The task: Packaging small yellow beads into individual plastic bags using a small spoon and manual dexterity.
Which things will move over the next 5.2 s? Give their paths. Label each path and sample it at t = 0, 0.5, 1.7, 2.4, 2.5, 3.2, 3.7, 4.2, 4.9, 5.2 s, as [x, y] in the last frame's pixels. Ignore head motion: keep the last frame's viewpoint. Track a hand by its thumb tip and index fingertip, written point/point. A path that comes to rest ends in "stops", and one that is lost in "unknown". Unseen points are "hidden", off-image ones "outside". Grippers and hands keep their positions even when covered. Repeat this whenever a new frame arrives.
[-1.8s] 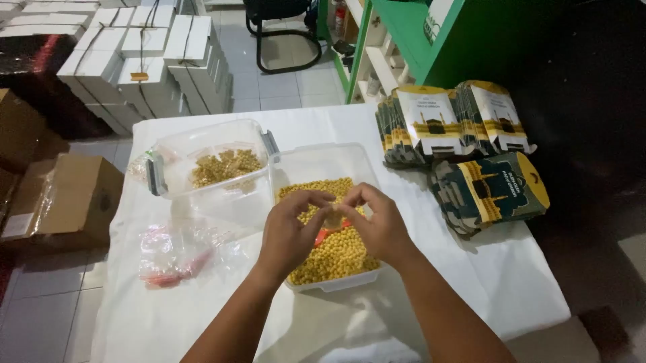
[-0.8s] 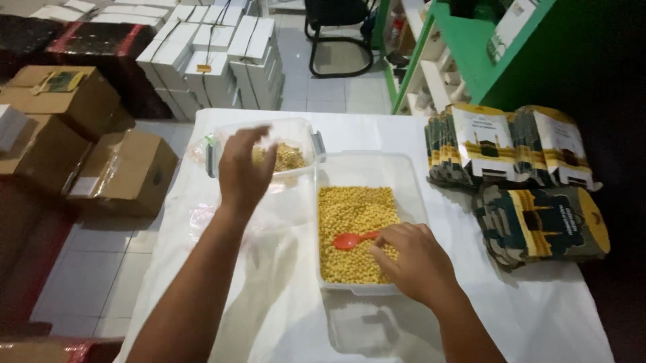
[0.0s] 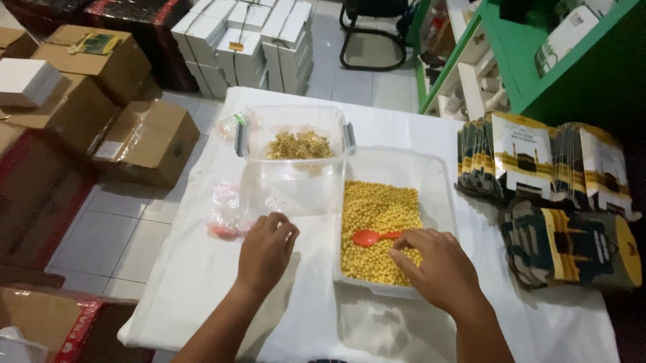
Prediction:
small clear plastic bag: hidden [296, 229] [407, 206] [418, 216] [418, 214] [412, 219] [409, 222] [407, 222] [391, 202] [394, 201]
left hand: [294, 233]/[292, 235] [284, 230]/[293, 224] [400, 189]/[400, 167] [417, 214]/[417, 217] [417, 211]/[415, 212] [406, 229]/[425, 208] [409, 237]/[420, 213] [407, 238]/[419, 213] [406, 213]/[403, 190] [409, 212]/[404, 189]
right hand: [392, 249]/[397, 258] [392, 252]/[398, 248] [420, 217]/[417, 207] [411, 223]/[432, 213] [416, 221]/[435, 211] [416, 213]/[414, 227] [411, 213]/[415, 233] [409, 220]/[420, 239] [410, 237]/[401, 226] [403, 257]/[400, 244]

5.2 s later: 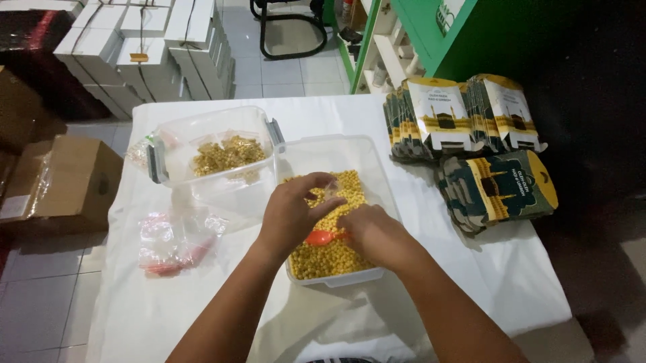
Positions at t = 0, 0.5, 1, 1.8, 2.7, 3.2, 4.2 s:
small red plastic spoon: [326, 237] [324, 236] [322, 223] [321, 251] [370, 202] [373, 207] [336, 256]
small clear plastic bag: [326, 193] [328, 189] [325, 188] [325, 187] [333, 210] [333, 211] [328, 192]
left hand: [342, 200]/[333, 178] [346, 198]/[334, 174] [341, 193]/[330, 168] [341, 192]/[330, 169] [347, 222]/[343, 197] [347, 222]/[345, 197] [343, 195]/[336, 177]
right hand: [352, 242]/[347, 231] [352, 252]/[349, 249] [351, 233]/[355, 232] [345, 238]/[342, 241] [393, 191]/[385, 194] [392, 188]/[385, 195] [350, 242]/[345, 243]

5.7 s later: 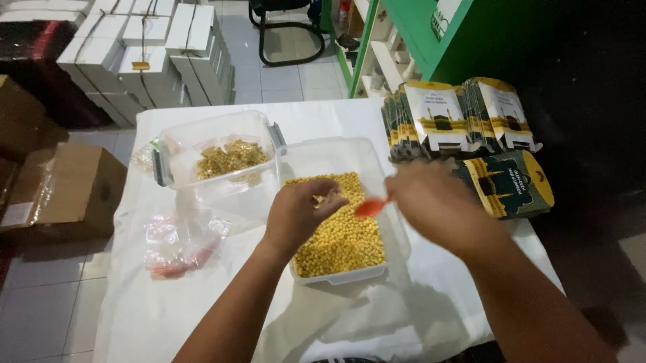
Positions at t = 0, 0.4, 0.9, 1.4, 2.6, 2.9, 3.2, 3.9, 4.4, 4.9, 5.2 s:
small red plastic spoon: [373, 206] [337, 259] [345, 248] [377, 194] [339, 251] stops
small clear plastic bag: [324, 201] [327, 196] [328, 197] [334, 208] [330, 194] [338, 191] [337, 195] [342, 201] [341, 204] [338, 203] [323, 195]
left hand: [344, 200]/[338, 186] [346, 199]/[338, 186] [346, 200]/[337, 185] [349, 216]/[341, 194] [339, 192]/[333, 178] [344, 193]/[332, 176] [329, 185]/[331, 180] [335, 191]/[337, 188] [338, 194]/[336, 192] [330, 188]/[329, 193] [318, 188]/[311, 186]
right hand: [400, 196]/[404, 214] [361, 250]/[358, 250] [362, 238]/[356, 242] [402, 185]/[398, 190] [345, 243]/[360, 234] [331, 208]/[340, 201] [340, 196]/[342, 179] [349, 188]/[347, 195] [344, 194]/[344, 196] [348, 187]/[349, 194] [336, 228]/[345, 218]

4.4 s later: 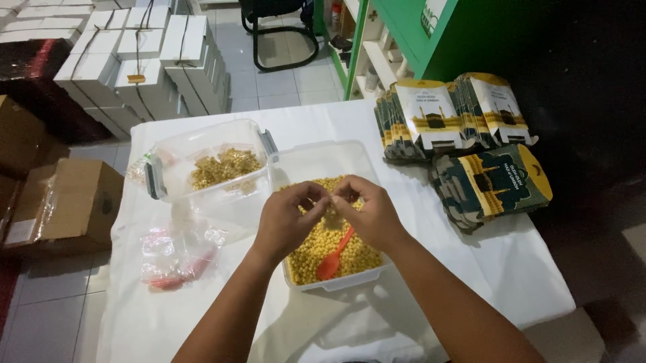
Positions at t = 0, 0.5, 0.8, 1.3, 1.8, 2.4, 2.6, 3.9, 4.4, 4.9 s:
small clear plastic bag: [331, 209] [328, 208] [313, 200] [196, 166] hidden hidden hidden hidden hidden hidden
small clear plastic bag: hidden hidden hidden hidden hidden [279, 213] [332, 213] [343, 225] [341, 226] [333, 223]
left hand: [328, 199]/[326, 197] [319, 193]/[319, 198] [307, 193]/[301, 192] [187, 166]/[188, 153] [221, 256]/[209, 251] [266, 211]/[270, 218] [323, 202]/[325, 216] [342, 221]/[342, 221] [338, 222]/[336, 222] [338, 231]/[344, 210]
right hand: [334, 198]/[333, 201] [337, 192]/[339, 199] [327, 233]/[337, 223] [319, 248]/[330, 246] [317, 248]/[330, 250] [316, 244]/[324, 234] [330, 232]/[331, 211] [334, 229]/[344, 234] [341, 223]/[349, 229] [344, 226]/[343, 229]

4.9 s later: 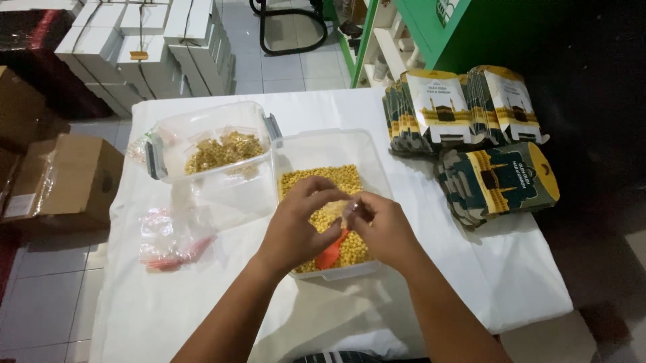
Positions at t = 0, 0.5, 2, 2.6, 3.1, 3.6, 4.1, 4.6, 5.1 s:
small red plastic spoon: [331, 252] [331, 252] [317, 242] [331, 244] [334, 256] [334, 254] [341, 236] [370, 201] [365, 208]
small clear plastic bag: [335, 212] [339, 217] [323, 199] [327, 196] [328, 197] [328, 198] [326, 198] [331, 216] [333, 217]
left hand: [341, 221]/[347, 200] [347, 233]/[357, 206] [339, 202]/[329, 184] [339, 202]/[327, 185] [341, 202]/[328, 185] [340, 205]/[327, 187] [339, 203]/[329, 186] [346, 222]/[342, 202] [346, 227]/[343, 206]
right hand: [346, 215]/[345, 219] [345, 217]/[354, 225] [336, 238]/[346, 235] [354, 233]/[353, 234] [348, 249]/[351, 247] [346, 245]/[349, 249] [362, 227]/[355, 227] [393, 194]/[387, 193] [387, 197]/[380, 204]

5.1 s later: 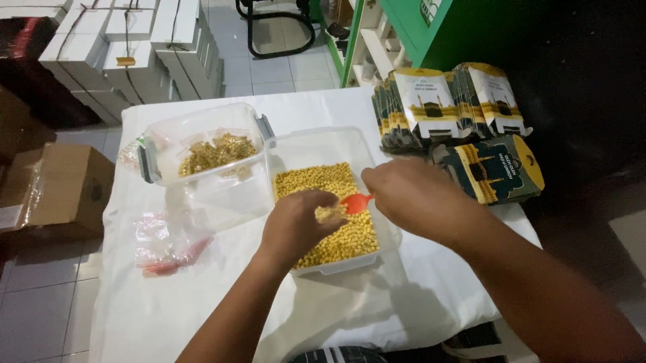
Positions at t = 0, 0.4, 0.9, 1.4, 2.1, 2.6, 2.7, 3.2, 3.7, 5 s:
small red plastic spoon: [358, 202] [351, 231] [336, 247] [365, 207] [360, 194] [347, 220] [330, 231] [329, 247] [369, 196] [358, 190]
small clear plastic bag: [328, 213] [318, 196] [321, 195] [323, 206] [328, 210] [320, 198] [322, 198] [322, 197] [324, 208] [321, 198]
left hand: [341, 221]/[337, 201] [337, 197]/[326, 184] [339, 199]/[325, 183] [339, 210]/[331, 193] [340, 217]/[334, 195] [338, 199]/[328, 188] [338, 201]/[327, 187] [336, 197]/[325, 186] [339, 212]/[331, 193] [336, 198]/[329, 185]
right hand: [379, 191]/[373, 198] [363, 219]/[367, 229] [345, 236]/[346, 241] [386, 196]/[375, 201] [387, 191]/[386, 191] [364, 209]/[367, 223] [353, 217]/[355, 227] [339, 235]/[341, 242] [389, 185]/[382, 193] [382, 190]/[379, 194]

